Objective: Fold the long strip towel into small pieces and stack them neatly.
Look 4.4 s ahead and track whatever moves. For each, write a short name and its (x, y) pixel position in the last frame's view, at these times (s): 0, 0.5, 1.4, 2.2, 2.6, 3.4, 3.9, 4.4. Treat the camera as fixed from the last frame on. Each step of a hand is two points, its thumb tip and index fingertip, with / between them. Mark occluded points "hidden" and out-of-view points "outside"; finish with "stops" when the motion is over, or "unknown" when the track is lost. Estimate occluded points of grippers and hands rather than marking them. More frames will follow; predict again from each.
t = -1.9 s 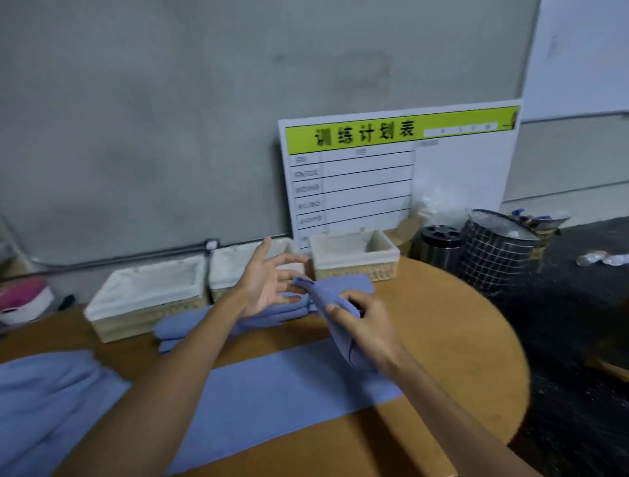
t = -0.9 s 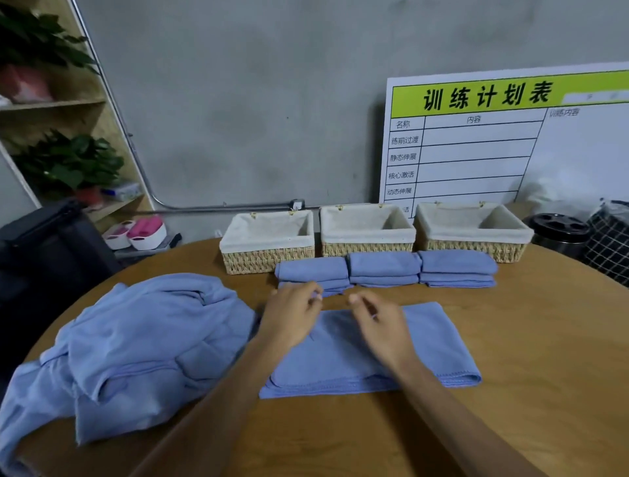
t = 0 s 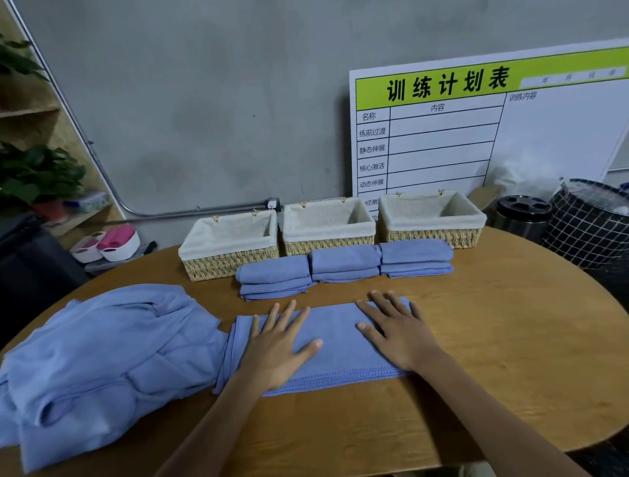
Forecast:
blue towel: (334, 344) (334, 344) (398, 363) (396, 344) (386, 342) (388, 352) (385, 353) (377, 351)
left hand: (320, 344)/(308, 307) (330, 345)/(311, 308) (513, 292)/(515, 294) (445, 223)/(464, 249) (371, 226)/(394, 255) (384, 316)/(386, 310) (396, 315)/(386, 295) (374, 285)/(373, 272)
right hand: (363, 323)/(358, 297) (402, 313)/(402, 291) (509, 299)/(515, 298) (499, 294)/(503, 287) (405, 324)/(404, 309) (407, 327)/(410, 324) (412, 323)/(426, 309) (391, 293)/(393, 287)

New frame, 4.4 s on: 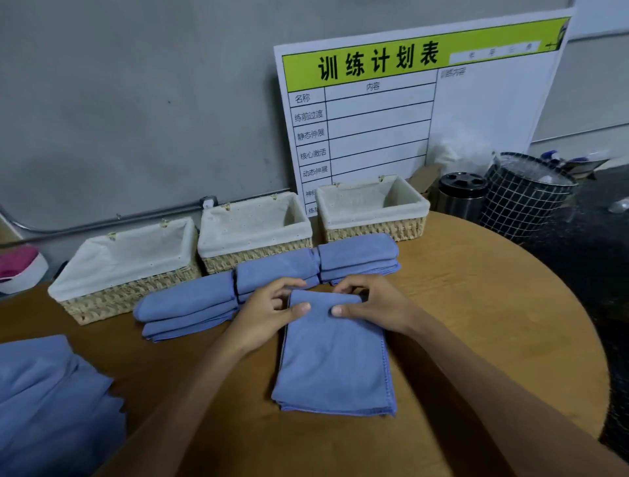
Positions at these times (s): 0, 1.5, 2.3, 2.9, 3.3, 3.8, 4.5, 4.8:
blue towel: (334, 356) (308, 360) (316, 349) (403, 314) (439, 284) (437, 259) (430, 252) (426, 252)
left hand: (310, 303)/(310, 285) (283, 358)/(283, 343) (295, 347)/(288, 321) (393, 305)/(377, 276) (433, 268)/(418, 251) (429, 242)/(421, 224) (422, 231)/(416, 227) (409, 237)/(414, 235)
right hand: (331, 310)/(334, 301) (320, 348)/(319, 335) (331, 333)/(339, 295) (420, 293)/(426, 261) (460, 262)/(470, 229) (455, 235)/(464, 211) (447, 229)/(459, 215) (457, 226)/(458, 230)

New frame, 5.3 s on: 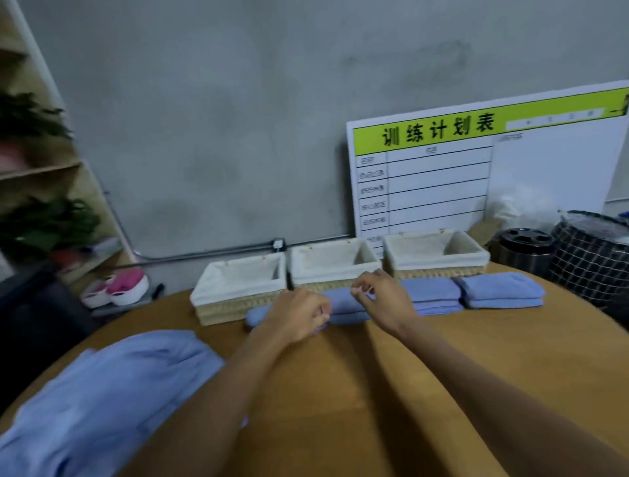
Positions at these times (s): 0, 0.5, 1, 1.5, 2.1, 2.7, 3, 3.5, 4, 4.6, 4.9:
blue towel: (123, 388) (173, 387) (177, 384) (246, 357) (361, 356) (356, 332) (361, 342) (342, 313) (351, 295) (350, 305) (351, 295)
left hand: (323, 313)/(326, 311) (161, 352)/(162, 350) (178, 326)/(180, 328) (261, 286)/(266, 297) (347, 225)/(345, 241) (320, 261)/(337, 242) (353, 257)/(355, 265) (351, 200)/(341, 202) (308, 205)/(287, 205) (266, 228)/(255, 241) (263, 208)/(250, 215)
right hand: (354, 292)/(354, 294) (205, 359)/(211, 358) (202, 337)/(202, 346) (278, 285)/(268, 292) (377, 257)/(362, 259) (367, 265)/(371, 271) (360, 271)/(361, 273) (380, 260)/(385, 252) (369, 232)/(400, 234) (412, 223)/(434, 240) (414, 227)/(435, 229)

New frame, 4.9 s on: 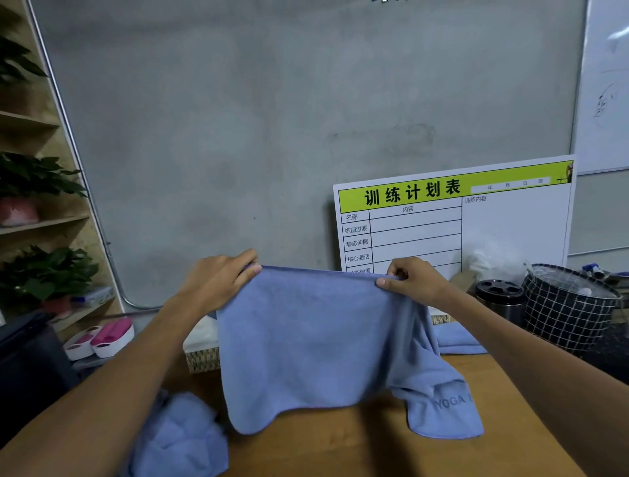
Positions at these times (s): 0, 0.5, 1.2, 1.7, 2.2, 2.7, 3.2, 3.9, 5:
blue towel: (329, 339) (332, 327) (336, 338) (346, 346) (349, 400) (353, 448) (373, 461) (373, 461) (374, 456)
left hand: (257, 265)/(246, 270) (246, 260)/(234, 266) (235, 273)/(215, 281) (218, 271)/(192, 281) (249, 315)/(238, 318) (265, 378)/(258, 378) (296, 406)/(295, 391) (295, 404)/(291, 388) (285, 384)/(286, 388)
right hand: (378, 281)/(394, 283) (393, 274)/(420, 272) (396, 275)/(438, 279) (416, 258)/(473, 265) (403, 300)/(436, 295) (393, 361)/(410, 355) (404, 379)/(403, 374) (418, 384)/(412, 364) (418, 365)/(418, 366)

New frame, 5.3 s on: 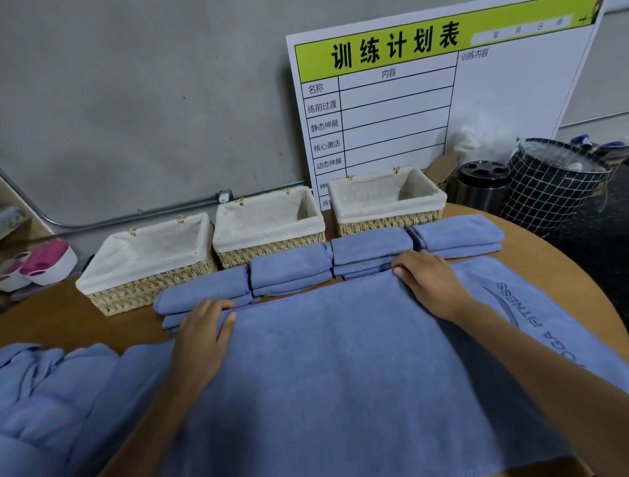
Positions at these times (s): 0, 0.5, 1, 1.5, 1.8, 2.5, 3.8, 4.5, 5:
blue towel: (339, 379) (339, 380) (331, 393) (342, 394) (333, 384) (339, 407) (353, 416) stops
left hand: (232, 311)/(232, 311) (220, 318)/(222, 319) (227, 388)/(221, 381) (224, 427)/(220, 407) (220, 414)/(216, 388) (221, 460)/(230, 433) (320, 409)/(307, 385) (385, 367)/(371, 346) (449, 370)/(433, 326)
right hand: (398, 266)/(396, 271) (402, 263)/(405, 267) (409, 325)/(408, 319) (436, 361)/(428, 344) (428, 344)/(422, 326) (453, 385)/(446, 378) (509, 345)/(508, 341) (522, 331)/(521, 324) (504, 324)/(489, 293)

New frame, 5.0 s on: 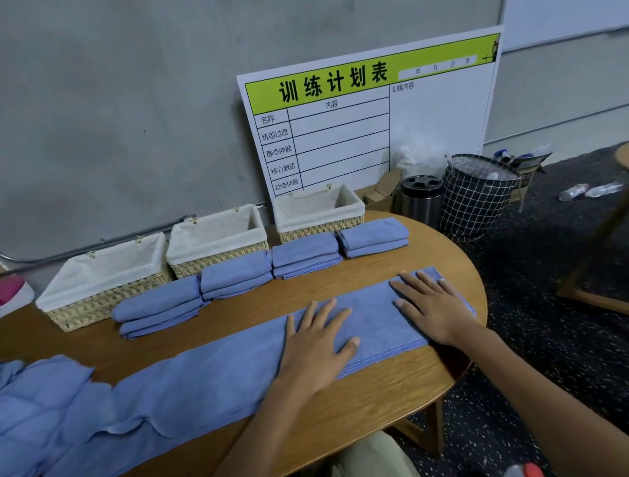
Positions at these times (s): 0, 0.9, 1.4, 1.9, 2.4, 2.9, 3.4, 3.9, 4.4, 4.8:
blue towel: (270, 359) (270, 359) (270, 359) (270, 359) (266, 359) (261, 361) (257, 366) (262, 364) (267, 362) (282, 355)
left hand: (355, 337)/(347, 306) (310, 362)/(292, 322) (290, 376)/(274, 334) (171, 354)/(182, 344) (104, 389)/(129, 374) (90, 387)/(104, 376) (88, 389)/(98, 378) (86, 394)/(97, 382) (88, 397)/(97, 386) (129, 374)/(150, 366)
right hand: (400, 299)/(393, 277) (330, 332)/(322, 308) (347, 329)/(334, 301) (326, 322)/(318, 311) (134, 452)/(151, 407) (143, 426)/(150, 421) (127, 459)/(130, 458) (114, 470)/(109, 443) (85, 476)/(97, 467) (164, 364)/(174, 370)

